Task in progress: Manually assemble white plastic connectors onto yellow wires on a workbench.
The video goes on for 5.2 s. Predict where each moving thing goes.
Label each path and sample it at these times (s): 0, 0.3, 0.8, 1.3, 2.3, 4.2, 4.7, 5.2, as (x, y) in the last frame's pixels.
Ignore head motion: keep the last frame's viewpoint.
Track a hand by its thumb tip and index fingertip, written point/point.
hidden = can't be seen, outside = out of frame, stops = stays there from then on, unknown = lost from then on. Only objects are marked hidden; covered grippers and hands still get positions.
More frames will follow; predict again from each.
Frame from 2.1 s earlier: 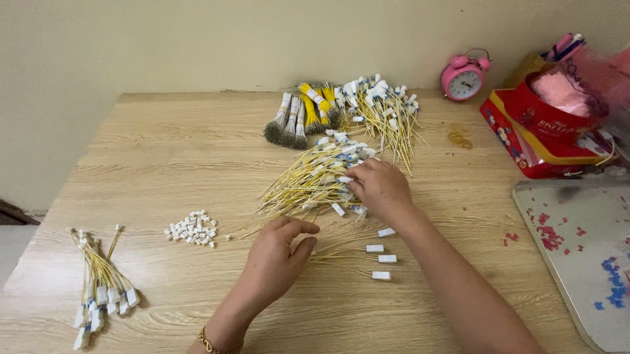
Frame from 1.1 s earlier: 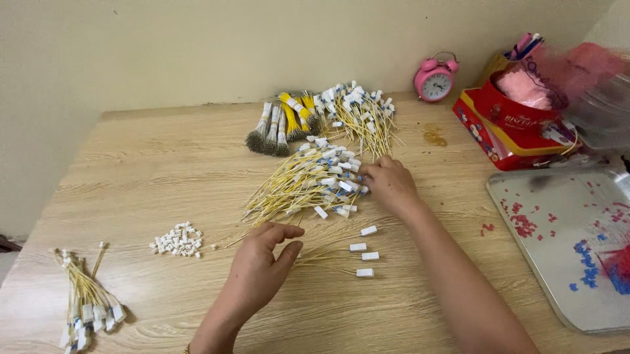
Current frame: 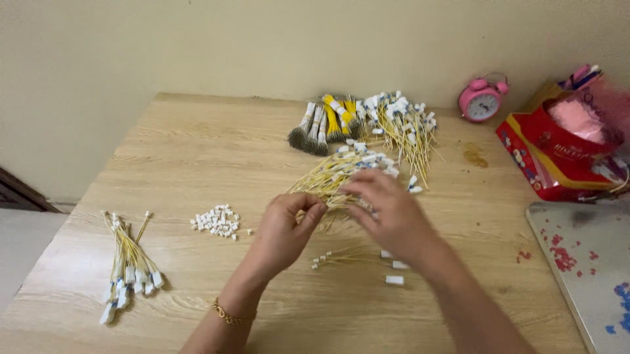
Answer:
yellow wire with white and blue end: (345, 204) (348, 203) (353, 204) (360, 212) (358, 215) (353, 229) (343, 252) (343, 252)
small white plastic connector: hidden hidden hidden hidden (322, 210) (317, 228) (302, 245) (302, 245)
yellow wire with white and blue end: hidden hidden hidden hidden hidden (396, 198) (385, 197) (378, 197)
left hand: (324, 210)/(326, 212) (323, 208)/(326, 204) (322, 202)/(326, 201) (288, 216)/(286, 202) (319, 211)/(324, 203) unknown
right hand: (347, 206)/(341, 191) (335, 201)/(333, 203) (337, 204)/(333, 207) (338, 208)/(337, 209) (339, 215)/(341, 220) (350, 231)/(346, 227) (422, 198)/(411, 184) (421, 190)/(419, 185)

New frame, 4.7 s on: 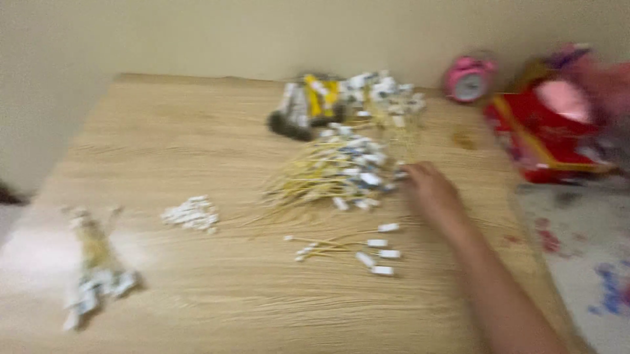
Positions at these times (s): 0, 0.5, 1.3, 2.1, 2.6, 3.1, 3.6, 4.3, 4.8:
yellow wire with white and blue end: (374, 189) (367, 189) (346, 210) (340, 221) (343, 220) (345, 221) (356, 214) stops
left hand: outside/(451, 296) outside/(330, 326) (297, 224)/(301, 229) (305, 222)/(311, 219) (256, 227)/(254, 210) (213, 237)/(211, 236) (305, 203)/(306, 194) (308, 203)/(313, 195) (308, 206)/(312, 197)
right hand: (412, 189)/(400, 175) (411, 181)/(409, 176) (402, 212)/(400, 198) (320, 218)/(317, 220) (324, 217)/(320, 217) (324, 217)/(320, 217) (335, 216)/(333, 218) (333, 214)/(335, 219) (330, 212)/(335, 217)

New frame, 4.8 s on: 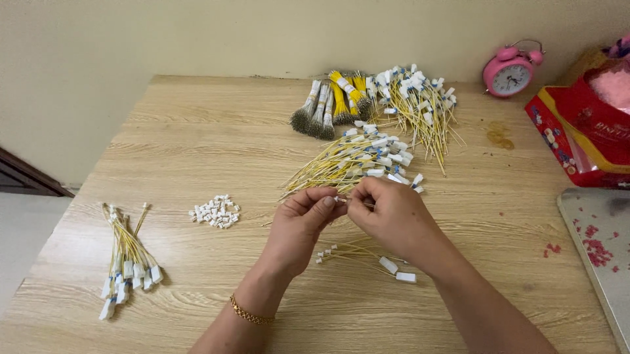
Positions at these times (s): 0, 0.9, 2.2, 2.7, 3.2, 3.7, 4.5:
yellow wire with white and blue end: (377, 209) (377, 214) (370, 247) stops
yellow wire with white and blue end: hidden hidden (363, 217) (345, 196) (353, 200) (360, 204) (373, 191)
left hand: (329, 200)/(334, 192) (334, 207)/(338, 199) (364, 225)/(364, 228) (319, 204)/(316, 218) (329, 216)/(329, 214) (325, 212)/(329, 213) (247, 196)/(244, 193)
right hand: (351, 206)/(356, 212) (347, 211)/(348, 216) (402, 217)/(390, 211) (339, 209)/(333, 200) (353, 210)/(355, 210) (340, 208)/(340, 211) (348, 198)/(348, 197)

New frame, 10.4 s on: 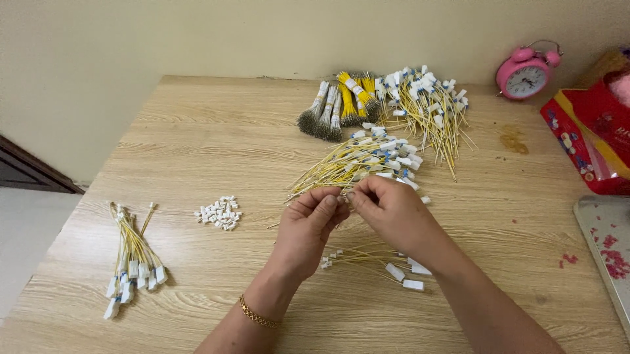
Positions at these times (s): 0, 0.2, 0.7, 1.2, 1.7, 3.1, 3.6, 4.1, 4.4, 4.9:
yellow wire with white and blue end: (381, 199) (381, 199) (378, 204) (381, 205) (382, 212) (372, 256) (372, 256) (372, 256) hidden hidden
yellow wire with white and blue end: hidden hidden hidden hidden hidden (374, 198) (382, 197) (397, 220) (392, 232) (372, 242)
left hand: (331, 196)/(337, 190) (334, 198)/(339, 189) (333, 199)/(340, 191) (336, 203)/(341, 196) (339, 208)/(343, 202) (340, 257)/(346, 240) (384, 225)/(375, 186) (338, 228)/(336, 241) (349, 237)/(353, 235) (330, 230)/(336, 222)
right hand: (354, 199)/(356, 208) (353, 201)/(355, 209) (355, 206)/(354, 210) (357, 209)/(358, 209) (358, 210)/(359, 213) (416, 204)/(411, 192) (431, 195)/(426, 181) (462, 224)/(456, 209) (371, 236)/(360, 225) (342, 230)/(339, 227)

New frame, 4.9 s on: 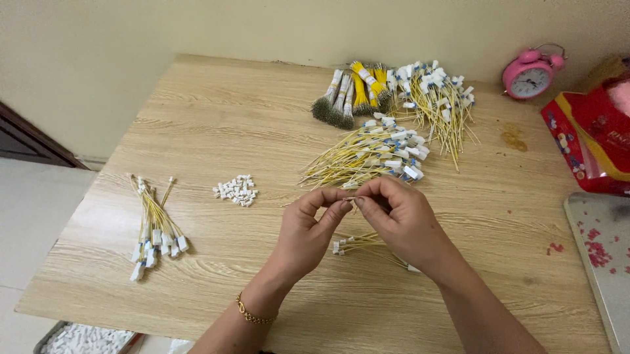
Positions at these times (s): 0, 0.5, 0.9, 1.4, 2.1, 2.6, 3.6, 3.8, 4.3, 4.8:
yellow wire with white and blue end: (386, 216) (385, 221) (380, 223) (390, 217) (395, 218) (392, 222) (390, 231) (391, 231) (393, 230) (395, 223)
small white plastic connector: hidden hidden hidden hidden hidden (331, 199) (347, 212) (348, 211) (352, 213) (354, 214)
left hand: (348, 203)/(353, 197) (349, 206)/(352, 200) (346, 203)/(347, 205) (263, 192)/(259, 186) (254, 185)/(253, 186) (330, 208)/(340, 193) (340, 210)/(351, 202) (343, 214)/(349, 205) (348, 217)/(352, 201) (347, 214)/(348, 193)
right hand: (359, 204)/(355, 202) (361, 203)/(357, 205) (357, 216)/(353, 211) (364, 205)/(358, 205) (371, 205)/(366, 209) (369, 210)/(365, 213) (365, 217)/(368, 223) (368, 219)/(371, 226) (370, 220)/(372, 226) (372, 222)/(376, 228)

